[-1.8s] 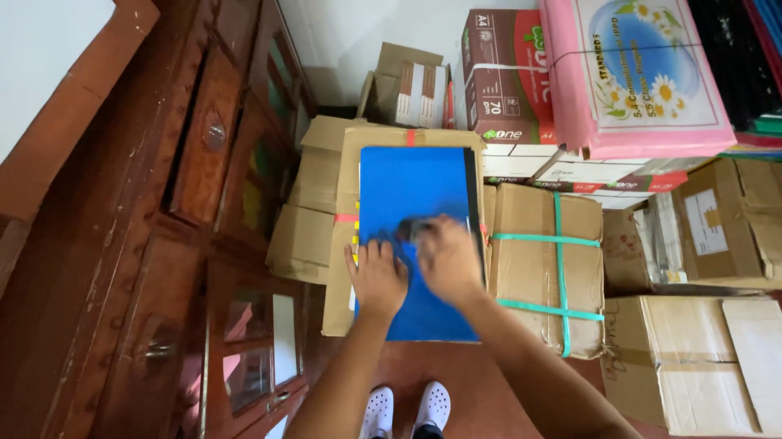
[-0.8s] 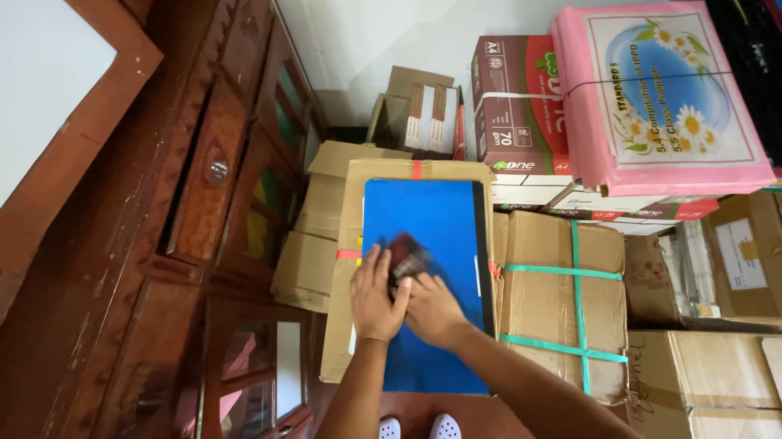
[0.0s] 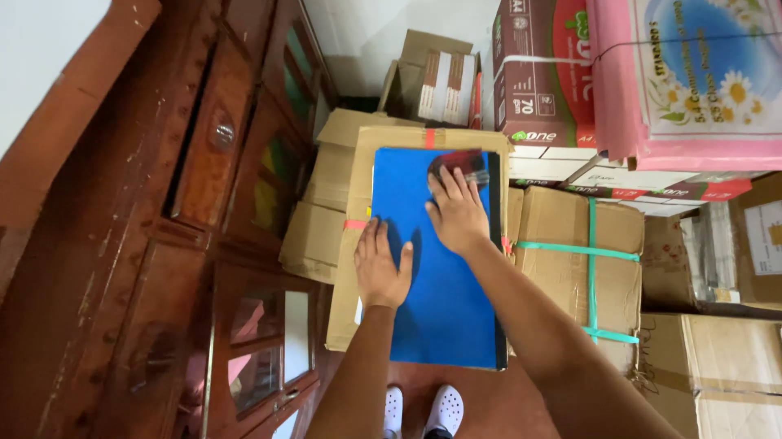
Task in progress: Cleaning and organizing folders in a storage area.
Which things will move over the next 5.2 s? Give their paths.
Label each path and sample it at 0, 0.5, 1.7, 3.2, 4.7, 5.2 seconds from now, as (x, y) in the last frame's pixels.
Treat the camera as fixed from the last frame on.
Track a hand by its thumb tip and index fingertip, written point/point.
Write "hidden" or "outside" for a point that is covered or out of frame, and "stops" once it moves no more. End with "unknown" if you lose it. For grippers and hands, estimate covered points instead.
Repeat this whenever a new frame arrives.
red and black plaid cloth: (459, 168) (454, 174) (497, 259) (508, 165) (510, 249) (507, 167)
left hand: (411, 248)/(386, 225) (416, 248)/(383, 217) (388, 241)/(401, 229) (447, 243)/(432, 210) (440, 237)/(420, 211) (440, 234)/(422, 211)
right hand: (426, 211)/(427, 179) (425, 212)/(422, 185) (456, 285)/(459, 259) (478, 195)/(484, 168) (476, 288)/(478, 252) (474, 201)/(478, 173)

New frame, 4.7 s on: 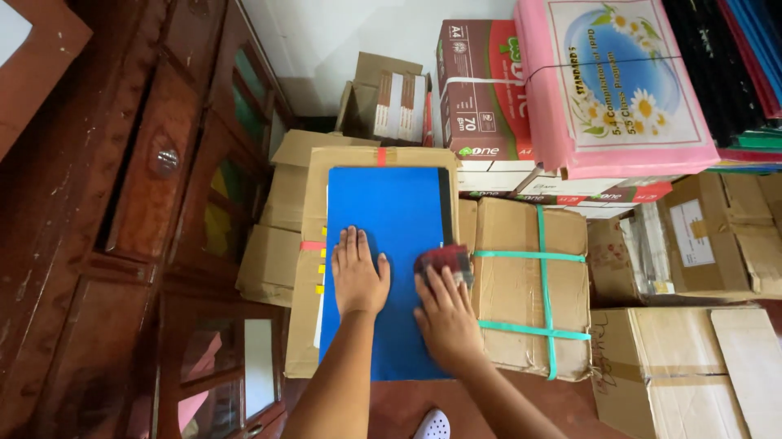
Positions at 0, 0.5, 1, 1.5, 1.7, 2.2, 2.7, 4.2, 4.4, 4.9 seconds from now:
blue folder with black spine: (389, 268) (389, 268) (388, 264) (381, 254) (371, 245) (365, 247) (358, 251) (362, 247) stops
red and black plaid cloth: (445, 265) (439, 186) (446, 292) (441, 287) (434, 274) (399, 294) (361, 297) (367, 298) (366, 299) (373, 288)
left hand: (381, 258)/(361, 233) (381, 255)/(363, 233) (379, 260)/(367, 239) (350, 311)/(329, 290) (337, 312)/(315, 288) (317, 304)/(304, 283) (281, 302)/(281, 285) (295, 334)/(299, 308) (300, 332)/(301, 301) (297, 332)/(307, 311)
right hand: (416, 305)/(415, 270) (411, 221)/(413, 193) (419, 332)/(417, 299) (409, 318)/(412, 286) (402, 306)/(401, 276) (341, 365)/(367, 297) (320, 344)/(332, 302) (320, 344)/(344, 302) (318, 345)/(344, 301) (338, 330)/(351, 290)

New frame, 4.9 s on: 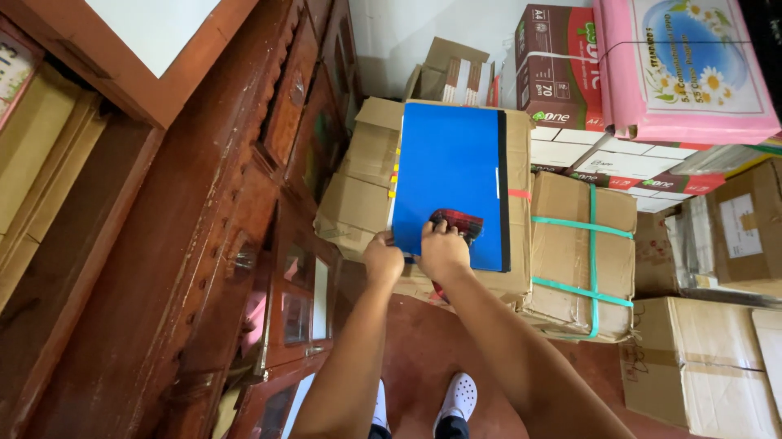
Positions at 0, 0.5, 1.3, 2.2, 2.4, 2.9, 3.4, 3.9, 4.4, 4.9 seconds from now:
blue folder with black spine: (452, 184) (453, 186) (459, 187) (503, 197) (474, 197) (469, 189) (471, 184) (465, 189) stops
red and black plaid cloth: (456, 226) (457, 228) (461, 231) (568, 294) (549, 291) (552, 257) (552, 180) (558, 153) (537, 119) (490, 112)
left hand: (390, 249)/(399, 235) (387, 254)/(389, 236) (397, 254)/(396, 242) (504, 259)/(490, 235) (493, 264)/(479, 239) (480, 235)/(475, 225) (483, 221)/(486, 198) (493, 202)/(488, 174) (491, 196)/(479, 165) (491, 196)/(473, 167)
right hand: (420, 259)/(435, 225) (424, 249)/(432, 224) (437, 240)/(434, 229) (594, 272)/(579, 277) (566, 257)/(555, 265) (564, 238)/(568, 216) (522, 210)/(525, 189) (531, 179)/(536, 157) (521, 141)/(522, 126) (469, 136)/(472, 119)

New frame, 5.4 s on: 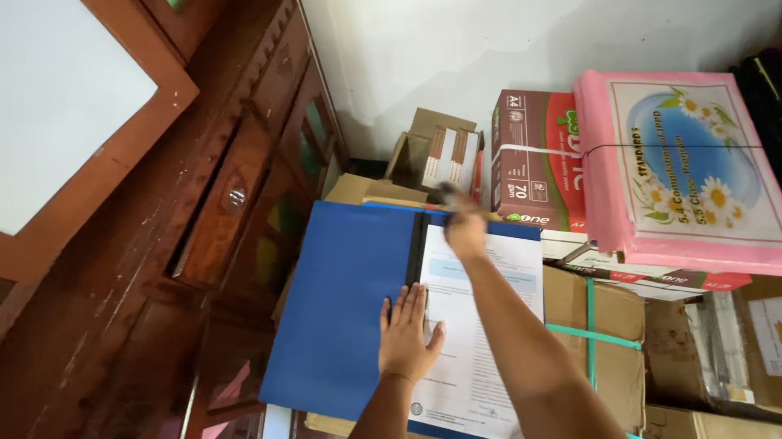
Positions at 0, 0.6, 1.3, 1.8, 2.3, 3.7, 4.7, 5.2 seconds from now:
blue folder with black spine: (409, 312) (410, 314) (417, 314) (406, 328) (404, 328) (419, 317) (399, 336) (409, 330)
red and black plaid cloth: (450, 199) (425, 230) (419, 350) (388, 369) (384, 328) (380, 235) (384, 356) (389, 356)
left hand: (439, 325)/(419, 287) (401, 306)/(385, 286) (392, 355)/(390, 337) (364, 386)/(366, 368) (369, 389)/(357, 369) (322, 287)/(310, 282) (311, 397)/(298, 374) (362, 404)/(354, 371)
right hand: (456, 223)/(448, 205) (411, 267)/(412, 247) (396, 406)/(400, 370) (395, 403)/(385, 389) (361, 386)/(365, 345) (359, 274)/(366, 249) (365, 402)/(359, 364) (384, 415)/(379, 379)

